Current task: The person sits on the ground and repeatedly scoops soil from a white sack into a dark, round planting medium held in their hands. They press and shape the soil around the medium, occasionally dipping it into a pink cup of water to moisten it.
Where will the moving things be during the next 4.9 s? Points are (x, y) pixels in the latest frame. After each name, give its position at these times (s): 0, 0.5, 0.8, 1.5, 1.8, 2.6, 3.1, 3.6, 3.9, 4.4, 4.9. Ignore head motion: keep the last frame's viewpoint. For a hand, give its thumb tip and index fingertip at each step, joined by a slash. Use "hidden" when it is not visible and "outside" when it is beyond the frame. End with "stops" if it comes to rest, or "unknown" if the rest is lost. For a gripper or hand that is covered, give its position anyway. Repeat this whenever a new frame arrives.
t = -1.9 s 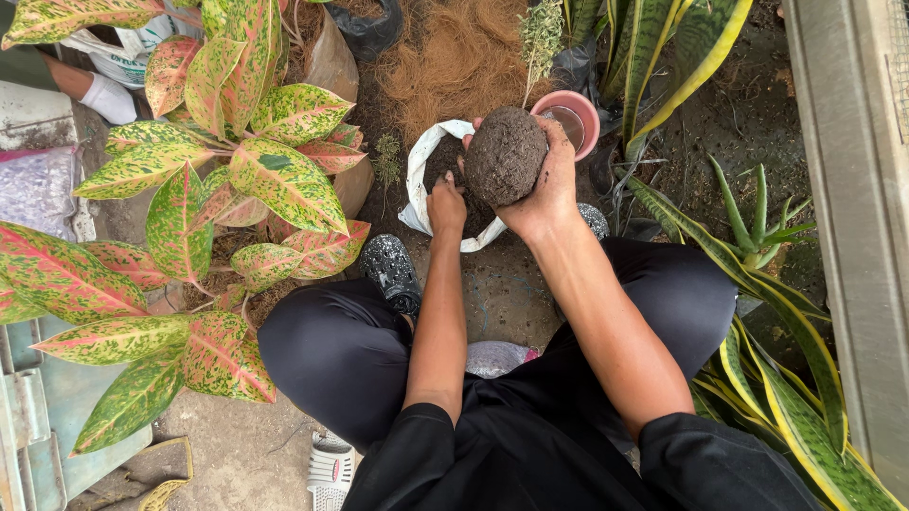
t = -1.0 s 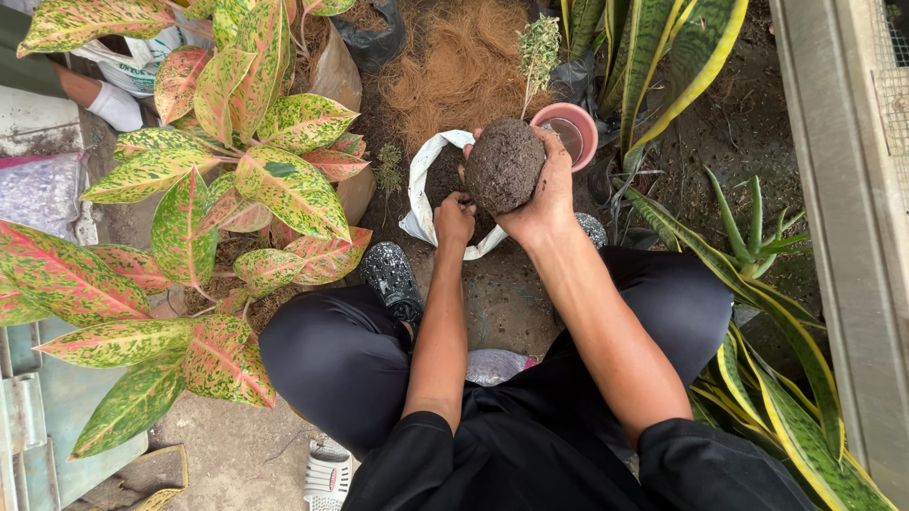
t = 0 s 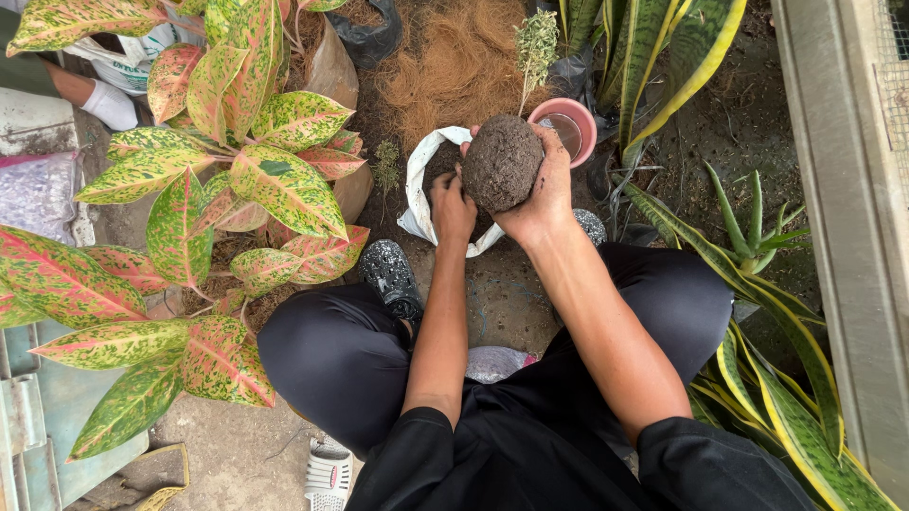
soil ball with small variegated plant: (503, 162) (502, 161) (502, 161) (501, 166) (502, 167) (522, 171) (523, 172) (500, 185) (497, 199) (495, 210) (491, 208)
left hand: (473, 193)/(463, 176) (471, 198)/(467, 192) (458, 182)/(463, 181) (493, 199)/(462, 163) (489, 206)/(467, 189) (462, 185)/(469, 181) (450, 179)/(461, 175) (447, 181)/(463, 177) (438, 179)/(459, 171) (444, 184)/(463, 172) (469, 190)/(473, 179)
right hand: (531, 126)/(492, 121) (532, 125)/(490, 121) (531, 125)/(492, 119) (529, 131)/(490, 125) (533, 130)/(493, 123) (553, 134)/(516, 125) (553, 138)/(517, 128) (523, 146)/(486, 151) (518, 166)/(489, 169) (518, 181)/(490, 182) (514, 179)/(493, 183)

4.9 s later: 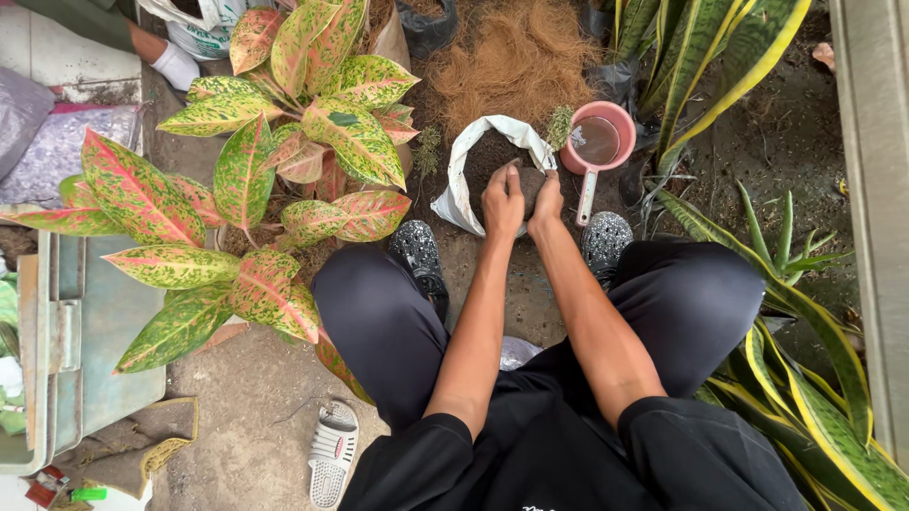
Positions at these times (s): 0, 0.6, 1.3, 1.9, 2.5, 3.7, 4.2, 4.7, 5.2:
soil ball with small variegated plant: (528, 192) (522, 188) (524, 194) (525, 197) (526, 190) (542, 171) (544, 176) (548, 177) (558, 154)
left hand: (512, 168)/(515, 161) (488, 154)/(502, 160) (505, 154)/(515, 160) (509, 161)/(517, 159) (554, 113)/(525, 109) (532, 92)/(526, 105) (540, 98)/(525, 110) (573, 145)/(571, 140) (585, 117)/(577, 107)
right hand: (553, 167)/(530, 171) (543, 162)/(518, 161) (539, 167)/(518, 171) (539, 165)/(524, 168) (542, 159)/(513, 150) (568, 140)/(546, 141) (564, 146)/(544, 148) (576, 145)/(557, 140) (579, 120)/(551, 116)

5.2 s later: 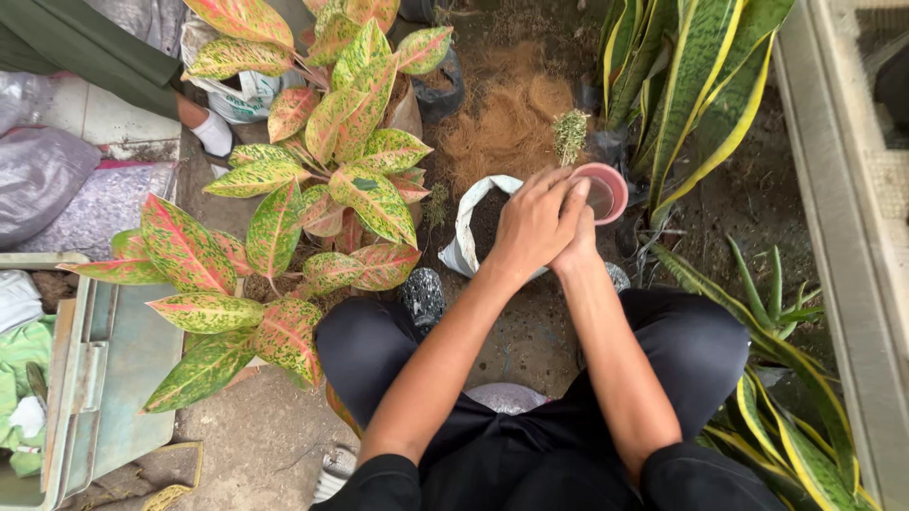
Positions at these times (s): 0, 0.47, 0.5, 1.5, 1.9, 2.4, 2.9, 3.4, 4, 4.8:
soil ball with small variegated plant: (560, 217) (567, 207) (567, 207) (565, 200) (567, 201) (542, 207) (545, 209) (556, 209) (568, 207) (559, 204)
left hand: (583, 191)/(576, 179) (570, 157)/(572, 141) (567, 158)/(572, 146) (602, 189)/(582, 139) (573, 156)/(583, 120) (521, 137)/(523, 138) (531, 128)/(526, 131) (583, 180)/(576, 165) (590, 181)/(585, 155) (567, 157)/(574, 165)
right hand: (579, 184)/(553, 180) (575, 170)/(547, 167) (575, 174)/(550, 171) (595, 170)/(562, 158) (583, 171)/(552, 163) (565, 170)/(539, 172) (567, 175)/(547, 175) (581, 179)/(558, 177) (591, 180)/(557, 170) (575, 175)/(555, 174)

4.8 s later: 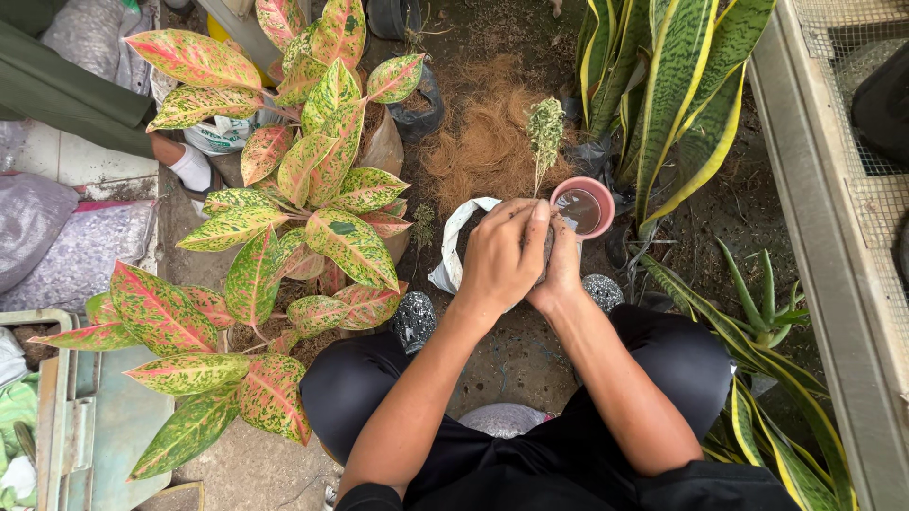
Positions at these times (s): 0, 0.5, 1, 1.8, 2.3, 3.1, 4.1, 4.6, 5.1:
soil ball with small variegated plant: (537, 247) (539, 248) (529, 247) (527, 251) (528, 249) (523, 241) (525, 242) (513, 240) (509, 234)
left hand: (540, 211)/(548, 213) (544, 217)/(551, 208) (518, 184)/(526, 184) (540, 223)/(540, 223) (537, 215)/(541, 220) (516, 184)/(483, 190) (519, 192)/(514, 192) (502, 188)/(512, 192) (479, 171)/(502, 174)
right hand: (554, 210)/(533, 210) (557, 207)/(529, 205) (550, 208)/(531, 208) (556, 208)/(535, 211) (559, 204)/(532, 203) (548, 204)/(516, 205) (549, 204)/(526, 204) (533, 205)/(513, 205) (532, 199)/(504, 202)

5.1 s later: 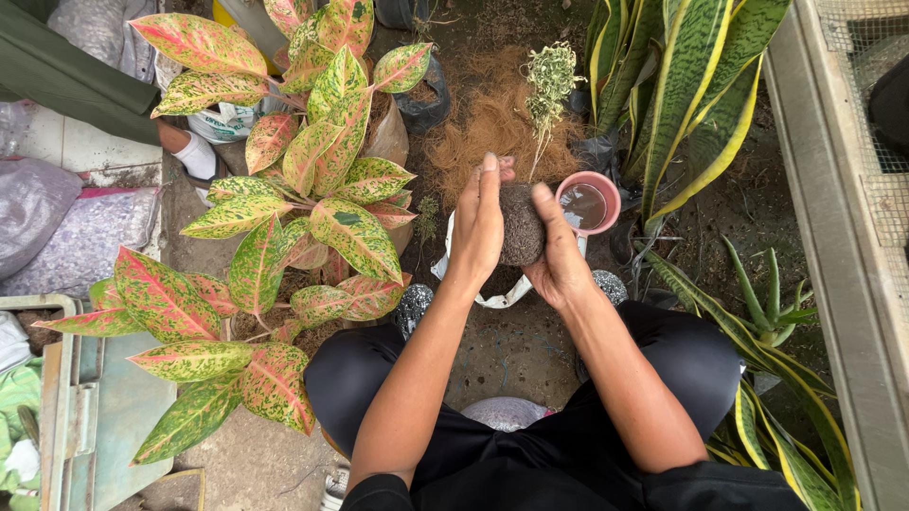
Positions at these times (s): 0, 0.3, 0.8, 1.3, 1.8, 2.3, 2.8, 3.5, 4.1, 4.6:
soil ball with small variegated plant: (517, 224) (527, 221) (528, 222) (527, 220) (526, 219) (529, 217) (531, 227) (518, 209) (540, 221) (540, 231)
left hand: (489, 159)/(511, 163) (554, 206)/(526, 170) (542, 189)/(532, 170) (549, 203)/(530, 163) (556, 218)/(527, 166) (549, 194)/(522, 146) (554, 202)/(547, 197) (485, 164)/(521, 167) (507, 174)/(545, 175) (574, 223)/(567, 199)
right hand: (542, 189)/(512, 192) (572, 178)/(529, 177) (574, 180)/(528, 180) (581, 176)/(521, 180) (585, 177)/(536, 178) (587, 181)/(517, 191) (586, 178)/(539, 186) (606, 170)/(503, 177) (573, 177)/(523, 174) (566, 190)/(538, 186)

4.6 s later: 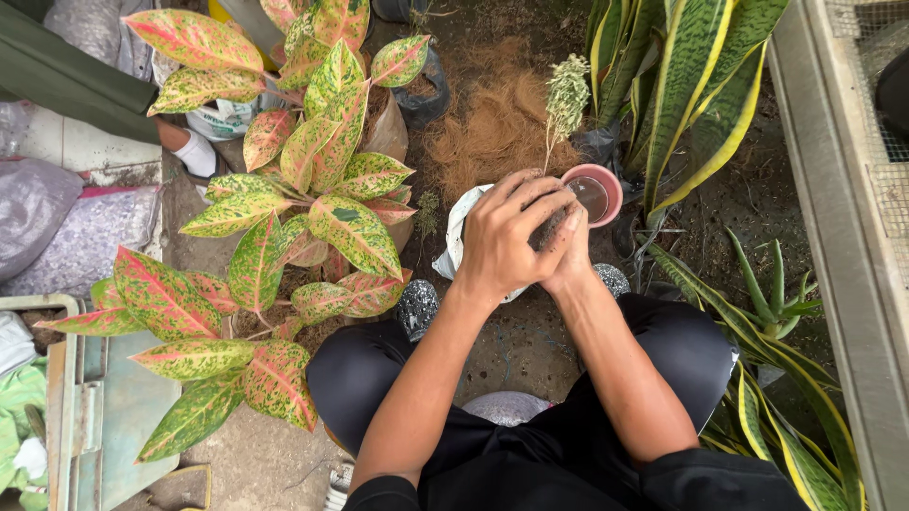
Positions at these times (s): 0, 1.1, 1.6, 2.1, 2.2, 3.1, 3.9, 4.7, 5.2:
soil ball with small variegated plant: (541, 227) (505, 208) (518, 210) (536, 221) (540, 221) (549, 230) (555, 233) (549, 233) (549, 228)
left hand: (575, 219)/(568, 194) (482, 159)/(511, 162) (493, 168)/(515, 166) (533, 187)/(543, 182) (549, 202)/(548, 180) (568, 223)/(563, 195) (578, 236)/(579, 188) (549, 207)/(558, 164) (553, 219)/(560, 178)
right hand: (569, 185)/(540, 181) (580, 168)/(505, 184) (559, 185)/(521, 181) (554, 184)/(526, 179) (562, 182)/(535, 176) (579, 184)/(561, 184) (586, 188)/(556, 176) (573, 188)/(553, 184) (577, 185)/(556, 177)

